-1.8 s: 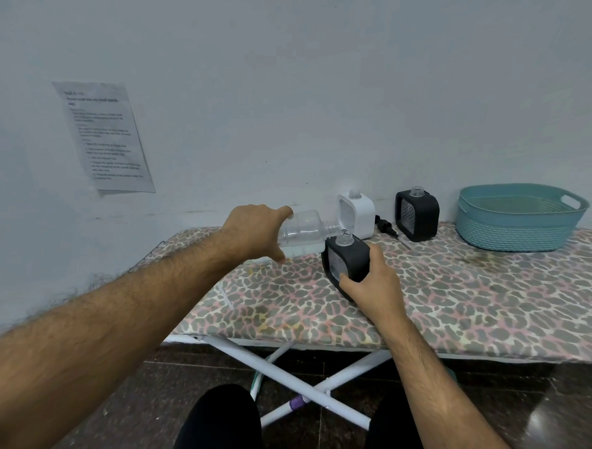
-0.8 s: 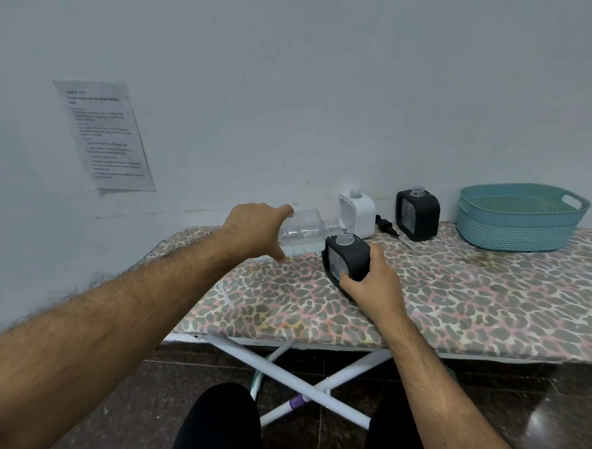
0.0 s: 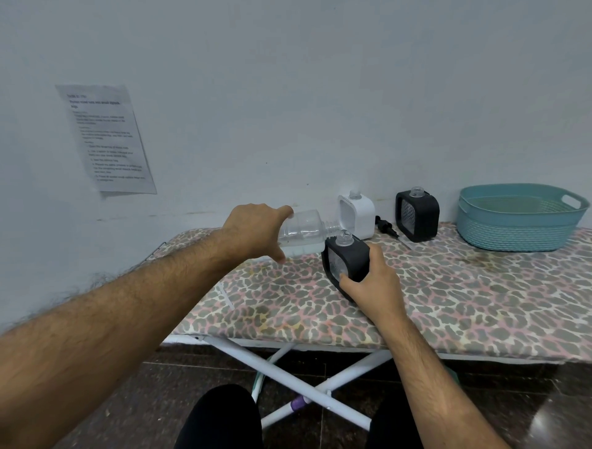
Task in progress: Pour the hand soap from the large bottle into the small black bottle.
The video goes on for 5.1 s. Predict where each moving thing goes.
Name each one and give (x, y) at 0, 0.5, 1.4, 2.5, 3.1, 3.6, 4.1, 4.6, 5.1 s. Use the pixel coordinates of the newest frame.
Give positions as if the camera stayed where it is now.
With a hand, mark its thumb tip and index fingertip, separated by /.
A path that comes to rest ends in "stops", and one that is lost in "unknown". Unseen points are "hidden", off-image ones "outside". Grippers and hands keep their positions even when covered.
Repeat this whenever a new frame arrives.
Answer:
large clear soap bottle: (292, 234) (292, 233) (292, 232) (295, 242) (268, 247) (248, 245) (228, 245) stops
left hand: (289, 256)/(290, 205) (289, 255)/(290, 206) (288, 254)/(289, 205) (293, 265)/(284, 216) (289, 256)/(263, 230) (268, 251)/(238, 230) (249, 248)/(218, 231) (252, 251)/(209, 232) (246, 256)/(217, 235)

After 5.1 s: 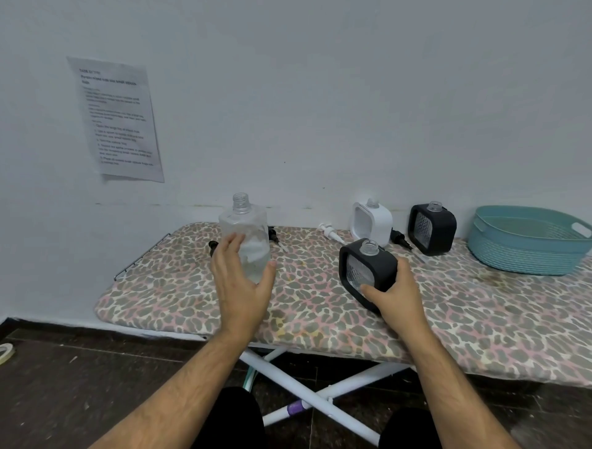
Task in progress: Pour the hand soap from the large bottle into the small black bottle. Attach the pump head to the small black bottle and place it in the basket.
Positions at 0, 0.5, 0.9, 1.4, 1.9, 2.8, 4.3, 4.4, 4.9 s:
small black dispenser bottle: (367, 273) (344, 275) (318, 282) (293, 282) (290, 279) (290, 276) (288, 279) stops
black pump head: (273, 234) (273, 234) (273, 234) (273, 234) (273, 234) (278, 239) (276, 214) (278, 222) (278, 236)
left hand: (271, 259)/(242, 234) (314, 278)/(285, 246) (312, 291)/(296, 262) (290, 292)/(269, 275) (290, 290)/(266, 272) (292, 288)/(267, 271) (290, 287)/(271, 271) stops
right hand: (360, 285)/(380, 259) (345, 289)/(356, 256) (323, 297)/(326, 260) (323, 251)/(323, 231) (290, 232)/(288, 227) (269, 238)/(269, 239) (287, 225)/(296, 196) (289, 234)/(295, 206) (290, 251)/(283, 231)

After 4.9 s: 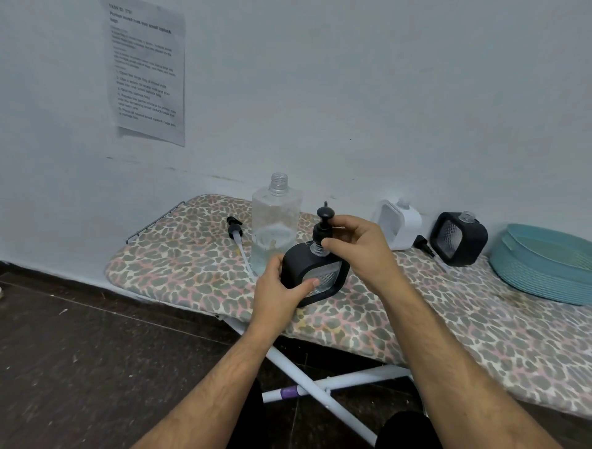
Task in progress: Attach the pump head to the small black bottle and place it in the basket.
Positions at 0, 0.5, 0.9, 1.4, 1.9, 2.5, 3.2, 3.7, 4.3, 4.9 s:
small black dispenser bottle: (314, 272) (341, 271) (350, 276) stops
black pump head: (323, 227) (349, 230) (359, 239) stops
left hand: (317, 279)/(300, 260) (340, 276)/(324, 253) (345, 282)/(332, 259) stops
right hand: (324, 243)/(322, 222) (347, 244)/(345, 227) (355, 255)/(357, 237) (365, 247)/(359, 238) (358, 256)/(369, 224) (360, 253)/(367, 217) (358, 251)/(368, 215) (362, 250)/(373, 211) (355, 256)/(367, 217) (358, 257)/(363, 222)

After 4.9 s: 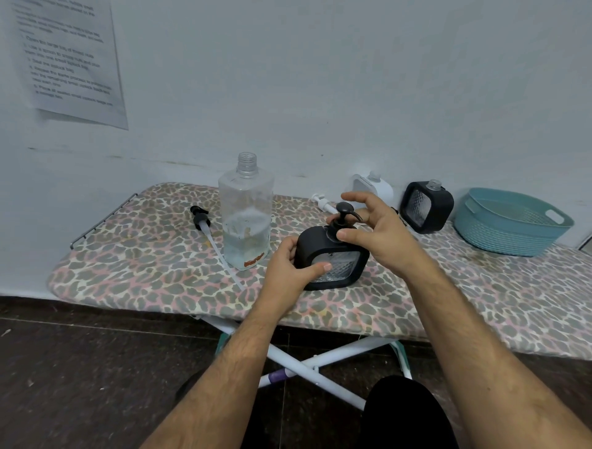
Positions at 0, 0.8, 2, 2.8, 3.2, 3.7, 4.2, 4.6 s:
small black dispenser bottle: (332, 257) (332, 258) (328, 258) (331, 257) (340, 257) (425, 244) (503, 214) (560, 182)
black pump head: (341, 220) (340, 221) (339, 220) (340, 221) (351, 219) (436, 203) (525, 178) (588, 148)
left hand: (330, 266)/(314, 242) (331, 265)/(313, 242) (330, 265)/(311, 243) (330, 265)/(314, 241) (339, 260)/(324, 235) (420, 243)/(409, 219) (470, 218)/(451, 198) (508, 216)/(496, 191)
right hand: (339, 236)/(341, 199) (336, 234)/(341, 196) (327, 229)/(349, 213) (341, 236)/(351, 208) (365, 262)/(362, 228) (450, 254)/(454, 226) (517, 219)/(537, 205) (565, 183)/outside

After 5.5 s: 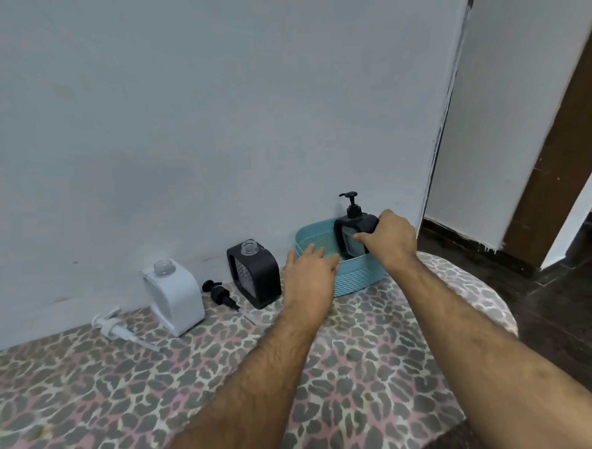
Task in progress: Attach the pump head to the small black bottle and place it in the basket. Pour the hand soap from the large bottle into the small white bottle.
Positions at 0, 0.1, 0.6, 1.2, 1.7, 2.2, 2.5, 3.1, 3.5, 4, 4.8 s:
black pump head: (353, 206) (351, 210) (364, 214) stops
small white dispenser bottle: (173, 296) (173, 296) (173, 296) (173, 296) (173, 296) (173, 296) (173, 296) (180, 308) (177, 384) (186, 442) (189, 434)
left hand: (334, 258)/(337, 254) (333, 258)/(339, 255) (330, 263)/(339, 247) (335, 270)/(336, 245) (302, 301)/(292, 268) (140, 361)/(125, 330) (105, 382)/(87, 350) (102, 390)/(89, 355) outside/(71, 408) outside outside
right hand: (353, 235)/(378, 230) (352, 238)/(377, 232) (356, 237)/(386, 237) (356, 239)/(379, 237) (353, 233)/(362, 225) (205, 319)/(219, 302) (157, 325)/(199, 284) (169, 314)/(201, 291) (173, 401)/(206, 350) outside/(216, 412) outside/(219, 408)

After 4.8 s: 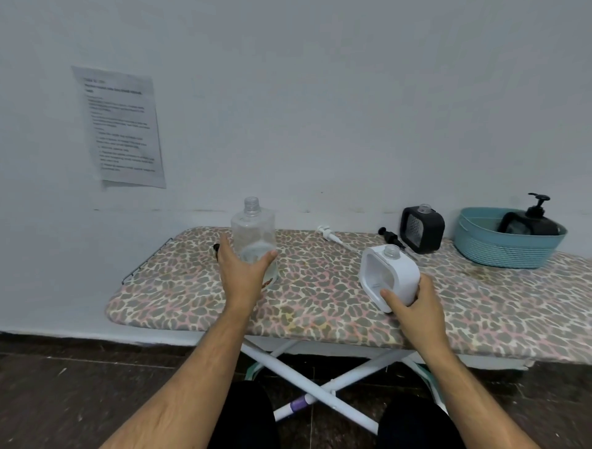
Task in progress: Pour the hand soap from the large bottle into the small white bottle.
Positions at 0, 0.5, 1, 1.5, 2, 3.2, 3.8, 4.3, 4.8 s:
large clear soap bottle: (253, 241) (257, 242) (315, 242) (327, 252) (333, 254) (345, 250) (348, 247) (351, 244) (352, 243)
small white dispenser bottle: (388, 278) (389, 277) (391, 278) (401, 281) (396, 279) (402, 281) stops
left hand: (280, 247)/(229, 232) (281, 251)/(249, 237) (334, 264)/(305, 228) (333, 276)/(319, 229) (336, 276)/(332, 227) (347, 269)/(351, 222) (350, 266)/(356, 220) (350, 261)/(359, 217) (353, 261)/(362, 216)
right hand: (381, 291)/(405, 274) (381, 292)/(403, 276) (386, 295)/(404, 275) (394, 297)/(416, 275) (390, 298)/(409, 273) (400, 299)/(419, 277) stops

